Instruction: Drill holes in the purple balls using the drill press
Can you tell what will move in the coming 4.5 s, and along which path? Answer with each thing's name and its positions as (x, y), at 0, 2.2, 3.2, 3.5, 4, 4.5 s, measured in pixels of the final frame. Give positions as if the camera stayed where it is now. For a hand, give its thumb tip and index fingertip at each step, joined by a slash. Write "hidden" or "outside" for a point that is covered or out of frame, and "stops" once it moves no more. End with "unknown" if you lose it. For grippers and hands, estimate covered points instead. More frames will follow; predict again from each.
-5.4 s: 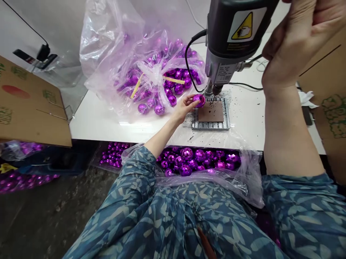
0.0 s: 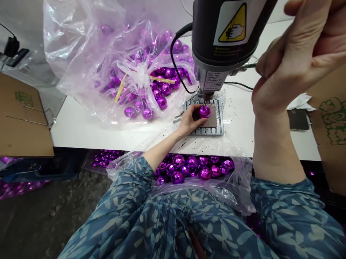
drill press feed lever: hidden hidden (257, 57) (257, 57) (258, 58) (251, 67)
purple faceted ball: hidden (156, 92) (198, 108) (201, 110) (205, 111) (205, 112)
left hand: (208, 119)/(202, 107) (162, 104)/(167, 98) (200, 114)/(195, 103) (203, 117)/(200, 104) (207, 119)/(205, 105) (208, 119)/(203, 108)

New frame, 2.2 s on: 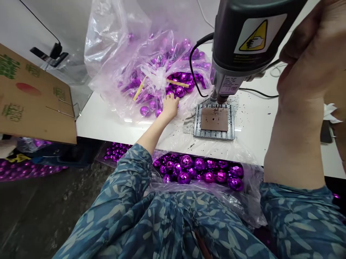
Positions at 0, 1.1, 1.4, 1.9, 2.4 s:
drill press feed lever: hidden (274, 66) (274, 66) (275, 67) (267, 75)
purple faceted ball: (170, 94) (209, 112) (212, 115) (216, 116) (216, 116)
left hand: (174, 106)/(179, 101) (211, 118)/(207, 107) (214, 121)/(212, 108) (218, 123)/(216, 110) (218, 124)/(214, 112)

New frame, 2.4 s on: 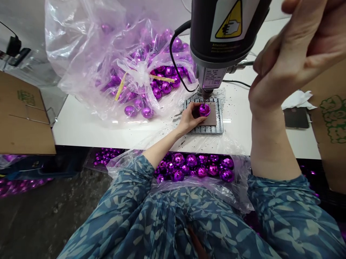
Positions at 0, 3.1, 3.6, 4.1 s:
drill press feed lever: (249, 64) (256, 54) (256, 55) (250, 64)
left hand: (207, 118)/(202, 106) (201, 113)/(196, 102) (206, 118)/(204, 104) (207, 118)/(203, 104)

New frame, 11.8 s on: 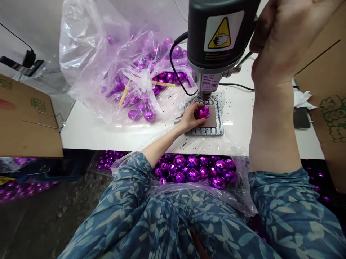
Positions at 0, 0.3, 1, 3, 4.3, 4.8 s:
drill press feed lever: hidden (243, 66) (241, 76) (248, 53) hidden hidden
purple faceted ball: hidden hidden hidden (161, 91) (201, 109) (202, 111)
left hand: (206, 120)/(204, 107) (206, 120)/(202, 108) (206, 120)/(202, 108) (164, 96)/(163, 85) (202, 113)/(197, 106) (203, 117)/(197, 108)

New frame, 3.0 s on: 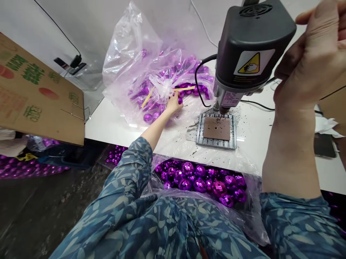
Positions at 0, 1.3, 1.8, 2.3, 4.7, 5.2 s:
drill press feed lever: (271, 80) hidden hidden (266, 91) hidden (270, 84)
purple faceted ball: (180, 100) (215, 121) (216, 123) (219, 125) hidden hidden
purple faceted ball: hidden hidden hidden hidden (199, 118) (214, 122)
left hand: (181, 105)/(182, 96) (216, 126)/(211, 118) (216, 130)/(211, 120) (219, 132)/(218, 120) (200, 117)/(198, 114) (215, 127)/(211, 118)

